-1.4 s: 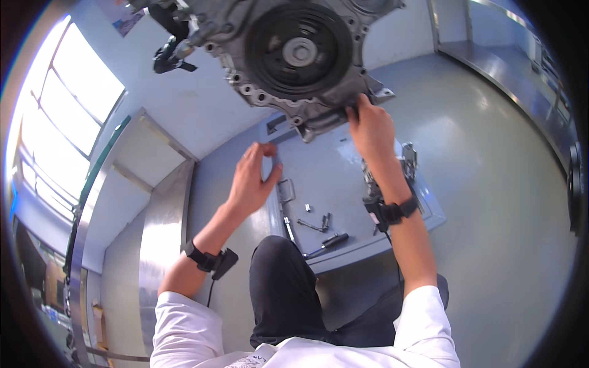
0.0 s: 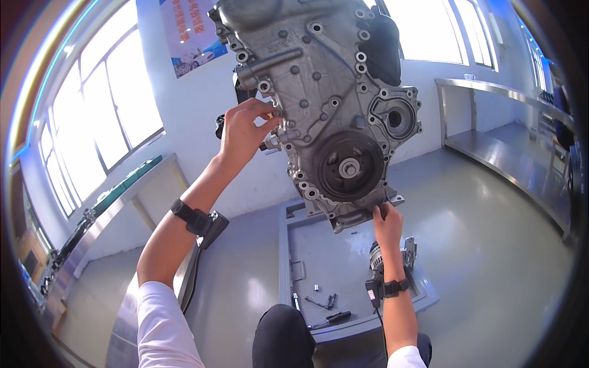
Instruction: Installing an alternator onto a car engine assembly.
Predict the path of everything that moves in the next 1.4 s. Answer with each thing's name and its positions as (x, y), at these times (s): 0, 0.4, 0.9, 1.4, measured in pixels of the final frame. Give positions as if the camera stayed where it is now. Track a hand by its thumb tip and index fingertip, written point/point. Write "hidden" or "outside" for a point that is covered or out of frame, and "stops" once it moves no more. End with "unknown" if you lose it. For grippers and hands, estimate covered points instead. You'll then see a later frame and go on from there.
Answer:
right hand: (379, 208)/(381, 214) (381, 211)/(382, 216) (382, 215)/(382, 216) (334, 279)/(336, 281)

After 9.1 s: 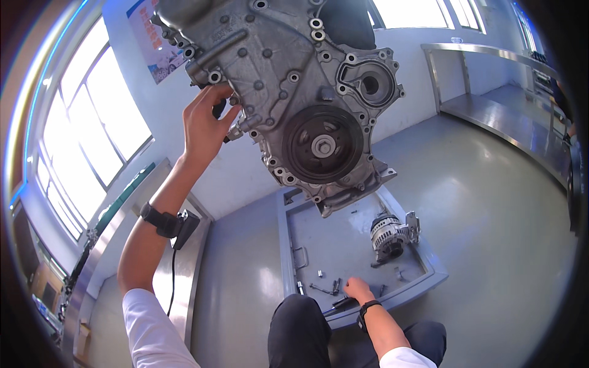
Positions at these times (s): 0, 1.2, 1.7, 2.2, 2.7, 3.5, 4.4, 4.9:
short hex-head bolt: (234, 100) (239, 81) hidden hidden hidden (248, 92) hidden hidden
left hand: (237, 103)/(233, 94) (235, 100)/(229, 91) (238, 99)/(235, 97) (241, 95)/(239, 87) (237, 98)/(236, 93) (229, 109)/(229, 95) (278, 163)/(269, 152) (290, 277)/(293, 274)

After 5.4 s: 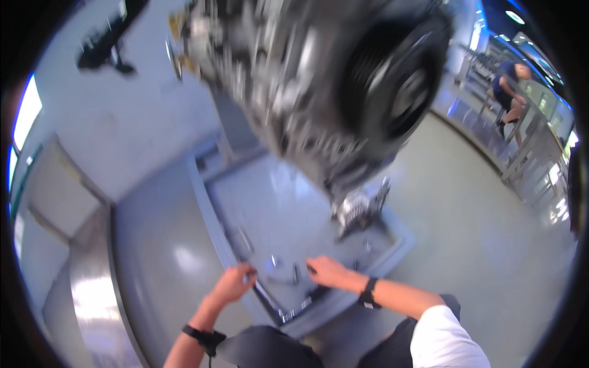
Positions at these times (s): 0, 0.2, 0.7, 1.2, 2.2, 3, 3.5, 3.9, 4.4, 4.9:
steel hex-head bolt: (311, 270) (330, 253) hidden hidden hidden hidden hidden hidden hidden hidden
left hand: (258, 278)/(257, 273) (246, 259)/(247, 253) unknown
right hand: (315, 272)/(314, 267) (332, 264)/(330, 252) unknown

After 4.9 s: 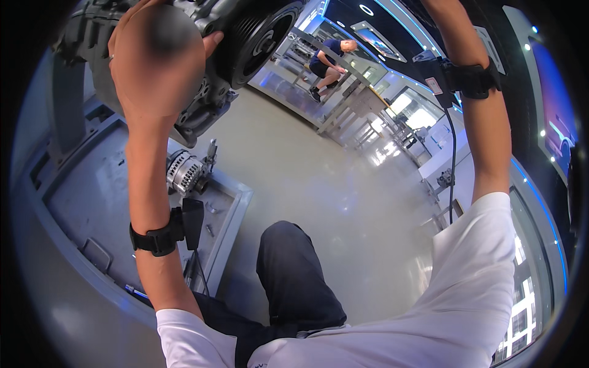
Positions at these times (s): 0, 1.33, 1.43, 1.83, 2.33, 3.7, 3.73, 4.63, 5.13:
left hand: (216, 32)/outside (200, 34)/(168, 3) (211, 31)/outside (213, 52)/(171, 11) unknown

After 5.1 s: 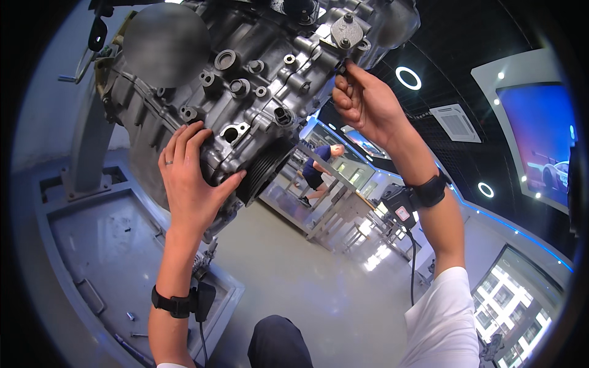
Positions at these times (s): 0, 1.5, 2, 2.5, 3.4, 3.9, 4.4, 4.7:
right hand: (347, 62)/(337, 90) (331, 66)/(341, 76) (342, 65)/(344, 93) (344, 58)/(337, 89) (346, 60)/(340, 82) unknown

